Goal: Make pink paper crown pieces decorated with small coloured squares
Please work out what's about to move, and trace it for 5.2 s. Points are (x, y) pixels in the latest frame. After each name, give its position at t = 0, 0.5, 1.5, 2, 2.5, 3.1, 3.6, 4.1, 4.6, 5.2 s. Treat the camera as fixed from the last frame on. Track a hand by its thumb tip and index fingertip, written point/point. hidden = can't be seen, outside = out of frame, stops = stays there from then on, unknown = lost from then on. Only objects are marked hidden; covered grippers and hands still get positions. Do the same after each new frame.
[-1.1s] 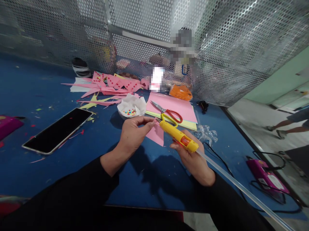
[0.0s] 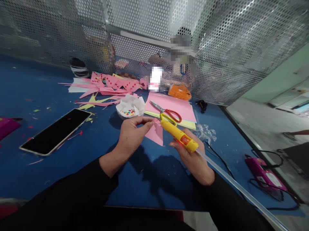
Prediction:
yellow hot glue gun: (179, 135) (202, 120) (213, 134) stops
folded pink paper crown piece: (155, 133) (157, 134) (161, 141) (163, 146) (164, 148) stops
left hand: (155, 122)/(156, 120) (158, 124)/(158, 123) (163, 130)/(163, 129) (165, 135)/(167, 135) (164, 135)/(164, 140) (163, 135)/(163, 141) (164, 138)/(164, 141) (165, 134)/(163, 139) (166, 137)/(162, 142) (164, 135)/(162, 141)
right hand: (168, 141)/(177, 142) (193, 125)/(197, 123) (182, 128)/(180, 126) (170, 135)/(172, 134) (172, 137)/(171, 134) (165, 138)/(168, 134) (162, 143)/(167, 138) (162, 140)/(166, 145) (165, 140)/(169, 147) (165, 137)/(168, 144)

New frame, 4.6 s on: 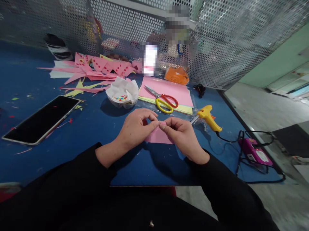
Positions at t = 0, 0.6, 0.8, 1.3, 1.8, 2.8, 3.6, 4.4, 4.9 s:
folded pink paper crown piece: (157, 135) (158, 133) (157, 131) (162, 114) (149, 117) stops
left hand: (160, 121)/(156, 126) (158, 119)/(155, 125) (157, 113)/(154, 109) (165, 117)/(159, 121) (158, 113)/(156, 114) (157, 114)/(153, 115) stops
right hand: (158, 124)/(164, 131) (158, 121)/(163, 129) (162, 118)/(166, 128) (176, 110)/(174, 116) (169, 109)/(162, 115) (160, 112)/(164, 109) (159, 111)/(164, 110) (160, 111)/(163, 108) (164, 109)/(165, 109)

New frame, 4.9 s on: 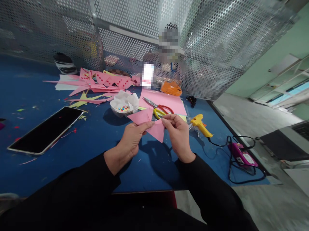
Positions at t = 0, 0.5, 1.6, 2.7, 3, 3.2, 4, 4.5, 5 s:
folded pink paper crown piece: (150, 124) (151, 124) (152, 126) (155, 135) stops
left hand: (157, 123)/(152, 124) (157, 123)/(153, 124) (158, 124)/(154, 127) (163, 132)/(161, 125) (164, 134)/(161, 128) (164, 134)/(161, 127) (162, 129)/(160, 127) (162, 132)/(161, 130) (162, 133)/(161, 132)
right hand: (163, 118)/(164, 118) (160, 121)/(163, 119) (163, 120)/(161, 120) (154, 126)/(159, 122) (159, 123)/(161, 122) (160, 123)/(163, 121) (159, 122)/(162, 120) (156, 123)/(160, 120) (161, 121)/(160, 122)

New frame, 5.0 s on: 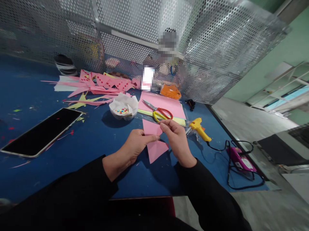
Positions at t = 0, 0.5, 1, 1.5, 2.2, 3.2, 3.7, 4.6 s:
folded pink paper crown piece: (154, 140) (154, 140) (153, 139) (154, 138) (149, 128) (149, 129) (150, 128) (148, 128)
left hand: (161, 137)/(159, 135) (163, 138)/(159, 136) (162, 137)/(159, 136) (160, 135)/(160, 133) (155, 125)/(152, 128) (155, 124)/(152, 127) unknown

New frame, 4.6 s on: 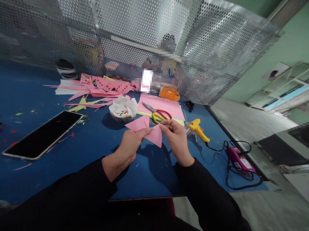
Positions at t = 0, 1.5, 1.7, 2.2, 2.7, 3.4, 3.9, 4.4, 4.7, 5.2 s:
folded pink paper crown piece: (147, 130) (155, 140) (151, 133) (151, 133) (145, 149) (144, 147) (144, 150) (145, 150) stops
left hand: (155, 128)/(150, 132) (160, 138)/(157, 134) (155, 129)/(151, 132) (148, 125)/(148, 125) (132, 146)/(134, 139) (133, 158)/(135, 152) (137, 158)/(138, 159) (141, 157)/(141, 159) stops
right hand: (161, 125)/(161, 124) (162, 122)/(162, 123) (163, 121)/(162, 122) (162, 126)/(160, 122) (157, 141)/(155, 138) (146, 154)/(145, 155) (149, 156)/(146, 157) (149, 155)/(147, 159) (148, 157)/(147, 159) (149, 156)/(150, 158)

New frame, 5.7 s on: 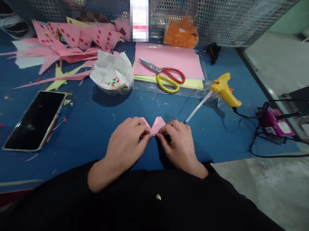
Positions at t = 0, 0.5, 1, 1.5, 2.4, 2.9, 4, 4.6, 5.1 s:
left hand: (150, 132)/(149, 136) (151, 130)/(148, 136) (151, 130)/(149, 135) (150, 130)/(148, 135) (146, 132)/(145, 136) (141, 131)/(140, 137) (136, 146)/(141, 138) (131, 158)/(133, 139) (147, 162)/(146, 140)
right hand: (158, 132)/(160, 135) (164, 131)/(165, 134) (171, 131)/(170, 132) (180, 136)/(175, 130) (154, 150)/(151, 136) (151, 151)/(148, 136) (154, 150)/(144, 136) (154, 149)/(144, 136) (159, 151)/(153, 134)

